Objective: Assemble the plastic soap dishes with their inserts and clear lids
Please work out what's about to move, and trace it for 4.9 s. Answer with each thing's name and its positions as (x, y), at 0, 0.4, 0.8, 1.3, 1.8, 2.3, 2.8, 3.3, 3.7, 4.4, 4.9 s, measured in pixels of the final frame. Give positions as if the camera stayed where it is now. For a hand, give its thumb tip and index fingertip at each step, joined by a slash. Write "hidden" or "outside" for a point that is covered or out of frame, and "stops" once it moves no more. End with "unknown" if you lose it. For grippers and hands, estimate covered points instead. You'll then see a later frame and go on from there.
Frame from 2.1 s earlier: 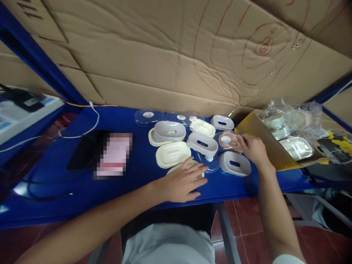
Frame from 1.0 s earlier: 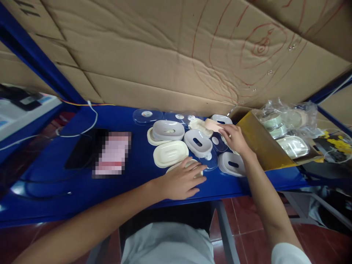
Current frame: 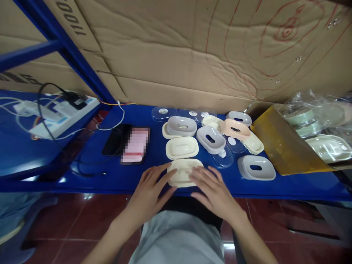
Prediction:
cream oval soap dish tray: (185, 172) (202, 174) (197, 171) (197, 178) (194, 177) (173, 175) (180, 169) (171, 167) (172, 163) stops
cream oval soap dish tray: (182, 147) (183, 148) (178, 153) (198, 167) (200, 166) (192, 158) (184, 147) stops
grey slotted soap dish: (181, 126) (181, 126) (181, 126) (181, 126) (181, 126) (181, 126) (181, 126) (181, 126) (181, 126) (180, 125) (184, 146)
clear lid with sticker: (222, 156) (222, 156) (222, 156) (222, 156) (222, 156) (222, 156) (218, 148) (210, 173) (215, 170) stops
left hand: (172, 183)/(177, 170) (174, 158)/(176, 151) (167, 166)/(169, 161) (186, 180)/(188, 177) (189, 184)/(189, 163) (159, 189)/(161, 185) (168, 182)/(169, 179) (158, 181)/(159, 176) (174, 177)/(178, 170) (179, 178)/(183, 170) (177, 176)/(181, 169)
right hand: (198, 191)/(189, 178) (209, 192)/(201, 182) (208, 188)/(199, 176) (203, 187)/(203, 171) (208, 183)/(204, 173) (202, 175)/(199, 162) (226, 159)/(226, 148) (222, 190)/(219, 178) (223, 178)/(214, 167) (186, 134)/(182, 128) (190, 158)/(184, 153)

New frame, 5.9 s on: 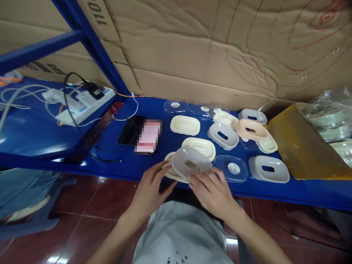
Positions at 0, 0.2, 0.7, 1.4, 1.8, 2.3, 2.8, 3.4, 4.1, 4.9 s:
cream oval soap dish tray: (175, 169) (180, 170) (187, 175) (188, 171) (189, 170) (196, 175) hidden hidden hidden hidden
cream oval soap dish tray: (200, 147) (200, 147) (200, 147) (200, 147) (200, 147) (200, 147) (200, 147) (200, 147) (189, 142) (215, 164)
grey slotted soap dish: (191, 163) (194, 153) (192, 139) (188, 170) (189, 170) (196, 175) (199, 175) (199, 175) (182, 171) (179, 147)
clear lid with sticker: (231, 169) (231, 169) (231, 169) (231, 169) (231, 169) (226, 166) (200, 171) (197, 171) (182, 167) (180, 144)
left hand: (173, 180)/(171, 167) (168, 183)/(171, 176) (174, 188)/(178, 186) (176, 184)/(180, 177) (176, 185)/(181, 177) (184, 186)/(188, 178) (191, 188)/(193, 166) (191, 187)/(191, 162) (177, 184)/(172, 163) (203, 176)/(209, 170)
right hand: (195, 181)/(189, 175) (197, 172)/(190, 167) (200, 150)/(192, 144) (200, 188)/(190, 182) (197, 189)/(189, 183) (225, 179)/(226, 160) (193, 189)/(191, 172) (193, 188)/(187, 175) (202, 163)/(196, 147) (226, 153)/(223, 146)

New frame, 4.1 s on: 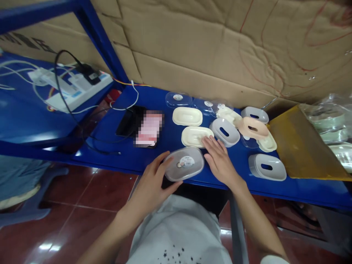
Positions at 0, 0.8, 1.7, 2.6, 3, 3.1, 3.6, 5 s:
cream oval soap dish tray: (197, 137) (213, 160) (206, 166) hidden hidden hidden hidden hidden
cream oval soap dish tray: (187, 117) (187, 117) (187, 117) (187, 117) (187, 117) (187, 117) (187, 117) (203, 163)
grey slotted soap dish: (184, 166) (182, 141) stops
grey slotted soap dish: (224, 132) (227, 137) (208, 166) (210, 166) (206, 164) (206, 165) (207, 166) (230, 146)
clear lid with sticker: (185, 162) (183, 138) stops
clear lid with sticker: (249, 142) hidden (248, 142) (212, 164) (207, 162) (208, 163) (208, 163) (232, 144)
left hand: (179, 179)/(175, 158) (205, 172)/(211, 166) (196, 177)/(202, 167) (200, 177)/(206, 161) (197, 176)/(201, 156) (198, 176)/(200, 155) (198, 177)/(200, 153) (193, 174)/(199, 163)
right hand: (205, 159)/(200, 142) (229, 150)/(226, 143) (243, 146)/(240, 145) (223, 163)/(217, 151) (207, 179)/(206, 154) (207, 178)/(205, 155) (207, 179)/(203, 158) (212, 182)/(207, 177)

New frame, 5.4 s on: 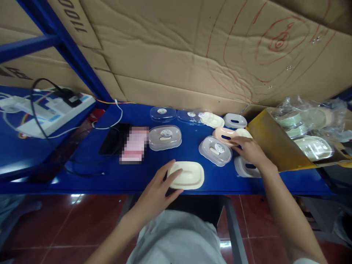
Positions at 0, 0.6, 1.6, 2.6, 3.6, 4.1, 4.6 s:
peach slotted soap dish: (225, 136) (186, 173) (181, 172) (183, 172) (202, 138) (202, 132) (202, 132)
clear lid with sticker: (202, 115) (202, 115) (200, 116) (181, 168) (203, 135) (202, 129) (202, 129)
left hand: (178, 186)/(183, 171) (175, 185)/(181, 172) (177, 186)/(178, 168) (178, 184)/(174, 159) (175, 181)/(177, 161) (174, 180)/(178, 165) (175, 178)/(178, 168)
right hand: (234, 143)/(231, 140) (199, 189)/(188, 184) (204, 123)/(200, 110) (192, 182)/(183, 166) (205, 142)/(202, 129) (195, 118)/(192, 110) (233, 124)/(235, 121)

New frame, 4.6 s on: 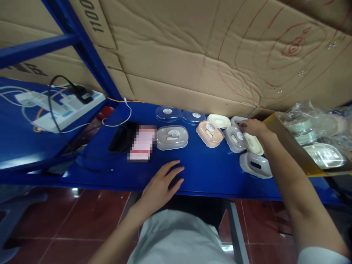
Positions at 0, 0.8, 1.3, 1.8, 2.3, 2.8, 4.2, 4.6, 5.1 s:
cream oval soap dish tray: (219, 121) (218, 121) (221, 111) (190, 168) (194, 164) (189, 166) (197, 168) (190, 167) (190, 171)
grey slotted soap dish: (239, 122) (192, 170) (191, 168) (191, 179) hidden hidden (198, 168) (192, 168) (193, 171)
clear lid with sticker: (194, 117) (194, 117) (194, 117) (194, 117) (194, 117) (194, 117) (194, 117) (191, 117) (201, 132)
left hand: (180, 178)/(184, 169) (183, 185)/(185, 171) (181, 181)/(183, 165) (181, 183)/(185, 164) (183, 182)/(184, 160) (183, 182)/(182, 159) (192, 183)/(193, 172) (184, 182)/(186, 172) (183, 186)/(181, 158)
right hand: (240, 128)/(241, 124) (222, 126)/(217, 120) (222, 122)/(220, 119) (192, 184)/(182, 179) (197, 182)/(189, 173) (195, 182)/(189, 176) (212, 172)/(205, 160) (192, 125)/(189, 112) (200, 146)/(199, 127)

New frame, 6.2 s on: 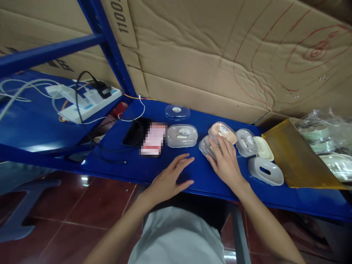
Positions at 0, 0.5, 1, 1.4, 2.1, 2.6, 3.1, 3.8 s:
cream oval soap dish tray: (264, 148) (264, 148) (264, 148) (264, 148) (264, 148) (264, 148) (273, 174) (229, 188)
grey slotted soap dish: (266, 171) (266, 171) (266, 171) (268, 171) (212, 174) (246, 168) (246, 169) (227, 174)
clear lid with sticker: (177, 112) (175, 111) (205, 152) (195, 174) (195, 162) (192, 162) stops
left hand: (190, 180)/(194, 159) (189, 180)/(194, 165) (190, 182)/(190, 157) (186, 186)/(194, 173) (186, 171)/(188, 160) (184, 176)/(186, 165) (237, 192)/(246, 181) (227, 186)/(229, 184)
right hand: (208, 155)/(209, 139) (181, 122)/(175, 108) (207, 163)/(209, 145) (255, 182)/(257, 169) (220, 190)/(212, 180) (270, 173)/(266, 162) (269, 187)/(271, 185) (237, 194)/(241, 180)

